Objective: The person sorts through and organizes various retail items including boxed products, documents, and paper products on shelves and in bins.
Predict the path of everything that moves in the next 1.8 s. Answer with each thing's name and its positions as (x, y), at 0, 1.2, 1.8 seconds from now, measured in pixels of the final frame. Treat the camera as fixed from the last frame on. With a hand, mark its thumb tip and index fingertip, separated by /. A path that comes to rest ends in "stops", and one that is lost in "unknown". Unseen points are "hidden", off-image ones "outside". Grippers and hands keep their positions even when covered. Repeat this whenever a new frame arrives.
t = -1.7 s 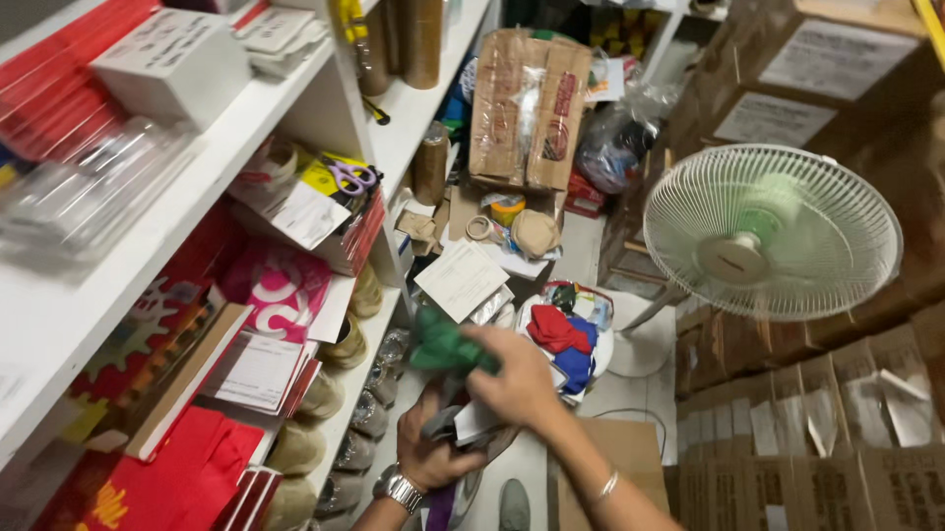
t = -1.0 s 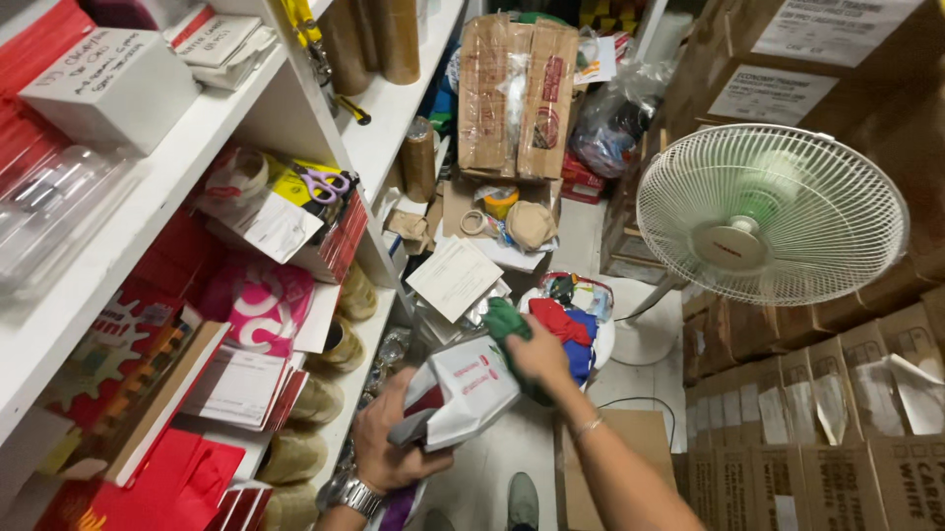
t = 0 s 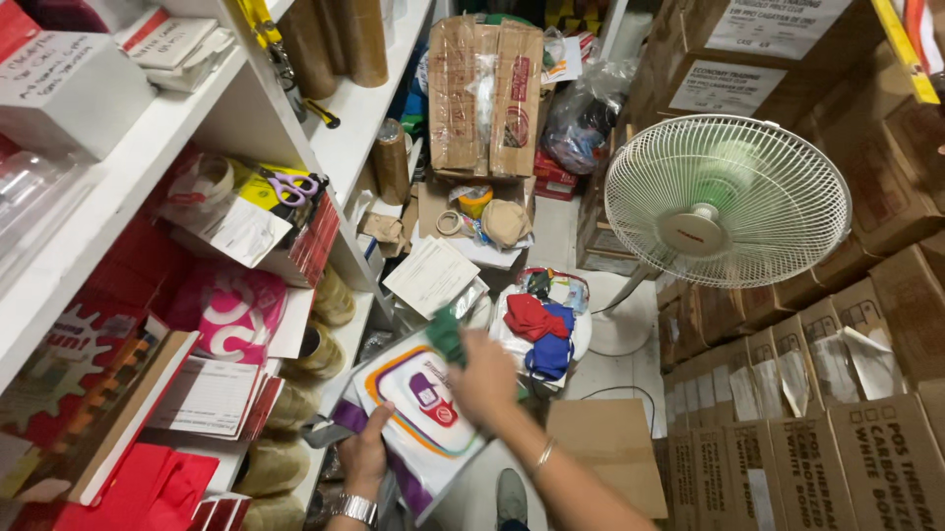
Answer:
rolled green cloth bag: (447, 336) (453, 370) (478, 371)
white and grey printed tote bag: (418, 413) (413, 407) (406, 375)
left hand: (392, 410)/(385, 423) (368, 417)/(374, 418) (364, 411)/(385, 392)
right hand: (456, 376)/(462, 336) (459, 413)/(478, 368) (474, 384)/(498, 374)

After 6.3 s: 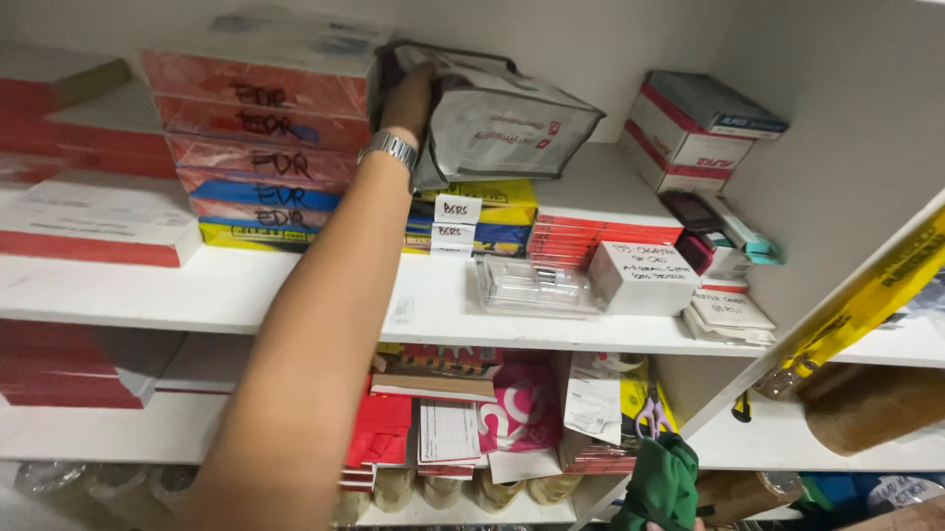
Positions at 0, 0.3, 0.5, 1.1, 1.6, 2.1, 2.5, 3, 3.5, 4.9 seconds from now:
rolled green cloth bag: hidden hidden (707, 432) (665, 436) (640, 406) (483, 376) (319, 260) (319, 279) (321, 267) (329, 268)
white and grey printed tote bag: (495, 121) (483, 123) (492, 130) (494, 130) (501, 125) (481, 114) (413, 101) (421, 92) (466, 96) (453, 103)
left hand: (444, 74)/(448, 92) (464, 149)/(413, 113) (448, 177)/(429, 97) (471, 171)/(454, 70) (443, 121)/(439, 78) (440, 132)/(441, 111) (357, 330)/(364, 283) (343, 341)/(344, 261) (341, 320)/(340, 255) (333, 311)/(330, 265)

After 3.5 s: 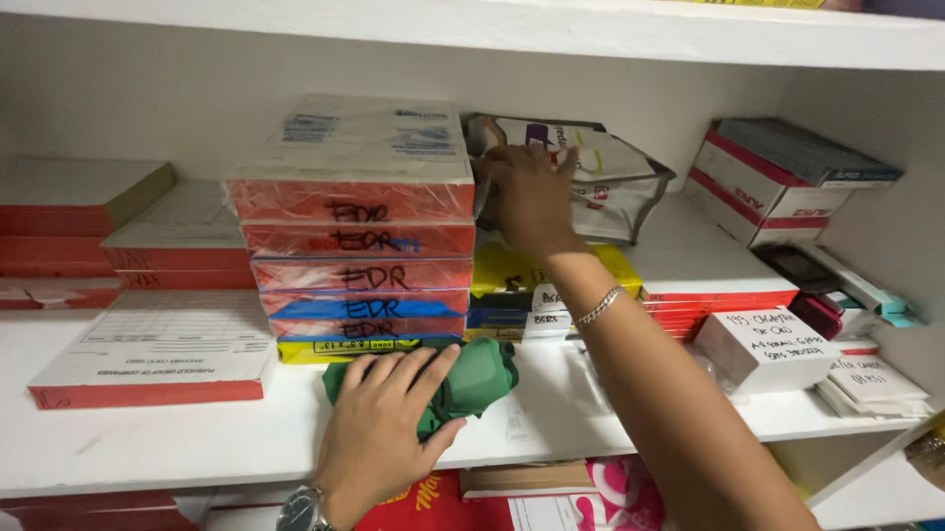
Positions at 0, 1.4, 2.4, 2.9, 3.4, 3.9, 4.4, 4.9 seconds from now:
rolled green cloth bag: (450, 381) (459, 383) (432, 391) stops
white and grey printed tote bag: (576, 177) (553, 182) (569, 189) (551, 183) (552, 183) (569, 182) (684, 164) (541, 152)
left hand: (467, 431)/(458, 358) (465, 426)/(458, 376) (458, 460)/(454, 398) (379, 479)/(374, 418) (565, 300)/(534, 274) (563, 198)/(494, 215) (662, 167)/(540, 145) (388, 117)/(386, 75)
right hand: (501, 208)/(472, 180) (562, 229)/(620, 166) (687, 224)/(728, 215) (625, 156)/(647, 204) (625, 162)/(633, 182) (621, 156)/(616, 176) (779, 155)/(731, 137) (680, 97)/(648, 94)

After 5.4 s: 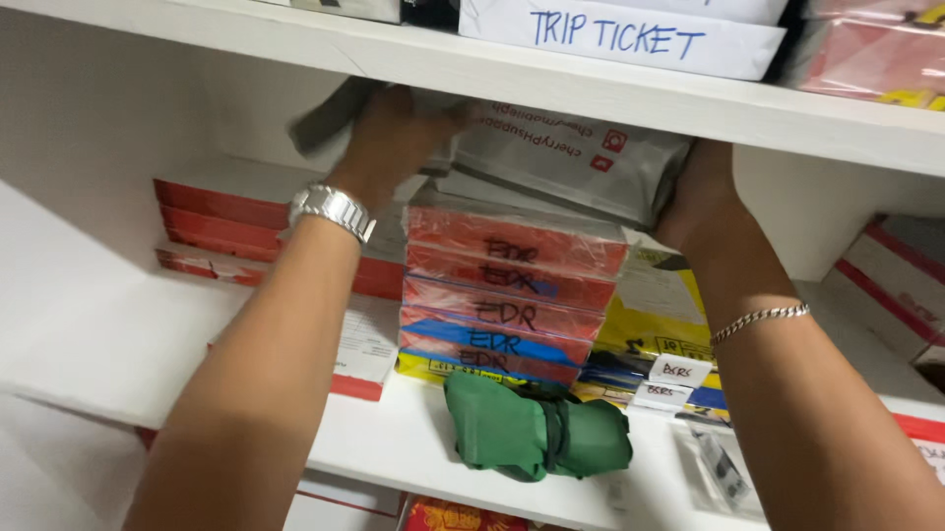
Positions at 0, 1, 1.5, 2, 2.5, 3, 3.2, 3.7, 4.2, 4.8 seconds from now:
white and grey printed tote bag: (554, 155) (522, 148) (513, 150) (507, 137) (498, 197) hidden hidden hidden hidden hidden
left hand: (483, 119)/(470, 92) (464, 160)/(449, 91) (445, 158)/(423, 102) (399, 171)/(376, 101) (377, 286)/(360, 227) outside outside outside outside outside
right hand: (687, 109)/(640, 118) (581, 190)/(649, 162) (564, 168)/(618, 151) (608, 187)/(670, 132) (698, 301)/(764, 224) unknown

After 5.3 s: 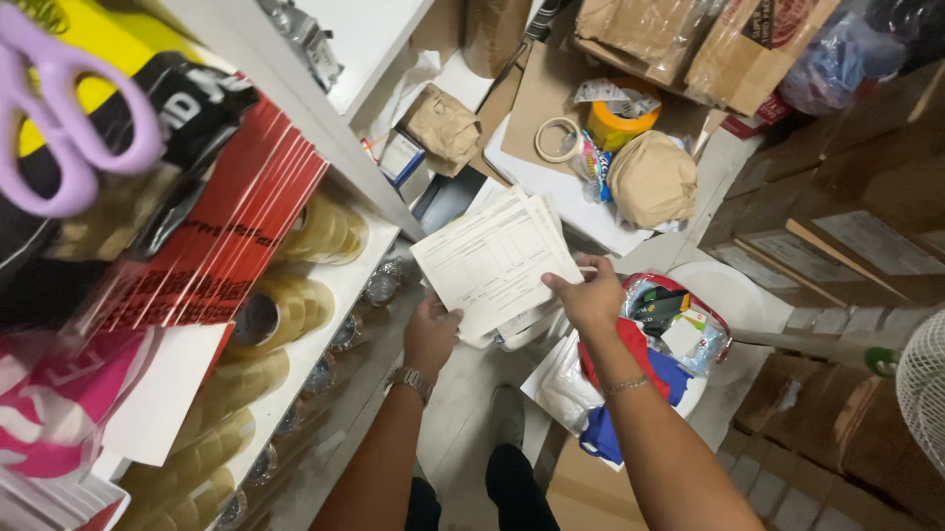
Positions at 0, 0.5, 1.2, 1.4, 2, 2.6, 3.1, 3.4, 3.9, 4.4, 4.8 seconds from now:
stack of cream paper forms: (495, 263) (572, 244) (657, 383) (637, 394) (584, 384) stops
thick form pad with red spine: hidden (469, 278) (506, 263) (509, 263) (538, 271) (642, 386) (635, 385) (638, 401) (655, 439) (658, 429) (685, 412)
left hand: (465, 317)/(439, 306) (436, 295)/(438, 299) (482, 302)/(472, 329) (485, 305)/(478, 320) (509, 303)/(482, 261) (548, 377)/(544, 360) (555, 401)/(540, 367) (601, 414)/(595, 352) (603, 459)/(612, 373) (601, 425)/(609, 390) (638, 418)/(648, 376)
right hand: (550, 285)/(582, 272) (620, 297)/(631, 276) (679, 443)/(689, 425) (663, 448)/(667, 443) (673, 376)/(663, 363) (667, 436)/(679, 421) (666, 436)/(681, 416) (679, 457)/(698, 422) (680, 495)/(688, 487) (701, 483)/(698, 435) (681, 431)/(710, 418)

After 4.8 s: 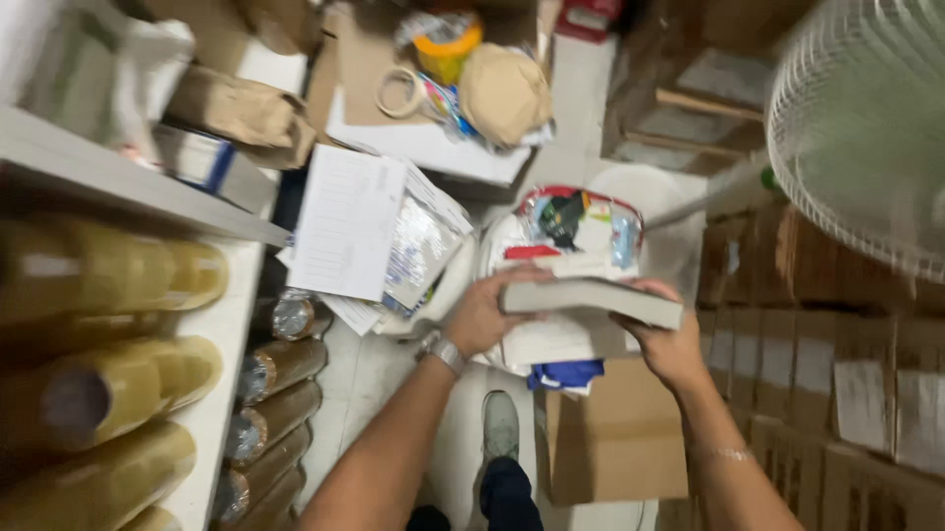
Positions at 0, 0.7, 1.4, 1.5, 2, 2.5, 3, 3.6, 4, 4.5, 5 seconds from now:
thick form pad with red spine: (591, 301) (573, 278) (578, 301) (567, 308) (504, 286) (504, 286) (504, 286) (504, 286) (504, 286) hidden hidden
white printed form pad: (349, 221) (349, 221) (349, 221) (349, 221) (345, 221) (462, 257) (588, 304) (556, 289) (556, 289) hidden hidden
clear plastic packet of paper: (421, 248) (421, 248) (421, 248) (421, 248) (421, 248) (421, 248) (378, 232) (379, 234) (380, 268) (589, 278) (607, 301)
yellow and black plastic packet: hidden hidden hidden hidden hidden (283, 259) (283, 259) (283, 259) (283, 259) (344, 243) (350, 236)
left hand: (551, 330)/(546, 283) (541, 301)/(530, 275) (554, 304)/(525, 287) (539, 311)/(515, 297) (319, 264)/(319, 276) (431, 309)/(408, 300) (384, 273)/(364, 287) (388, 267)/(370, 274) (353, 295)/(354, 285) (384, 262)/(346, 292) (371, 272)/(337, 275)
right hand: (611, 328)/(632, 302) (610, 290)/(614, 283) (608, 299)/(626, 297) (597, 315)/(628, 304) (496, 285)/(512, 246) (507, 290)/(495, 277) (603, 335)/(642, 309) (419, 258)/(449, 233) (396, 292)/(416, 278) (591, 335)/(603, 301) (614, 350)/(625, 330)

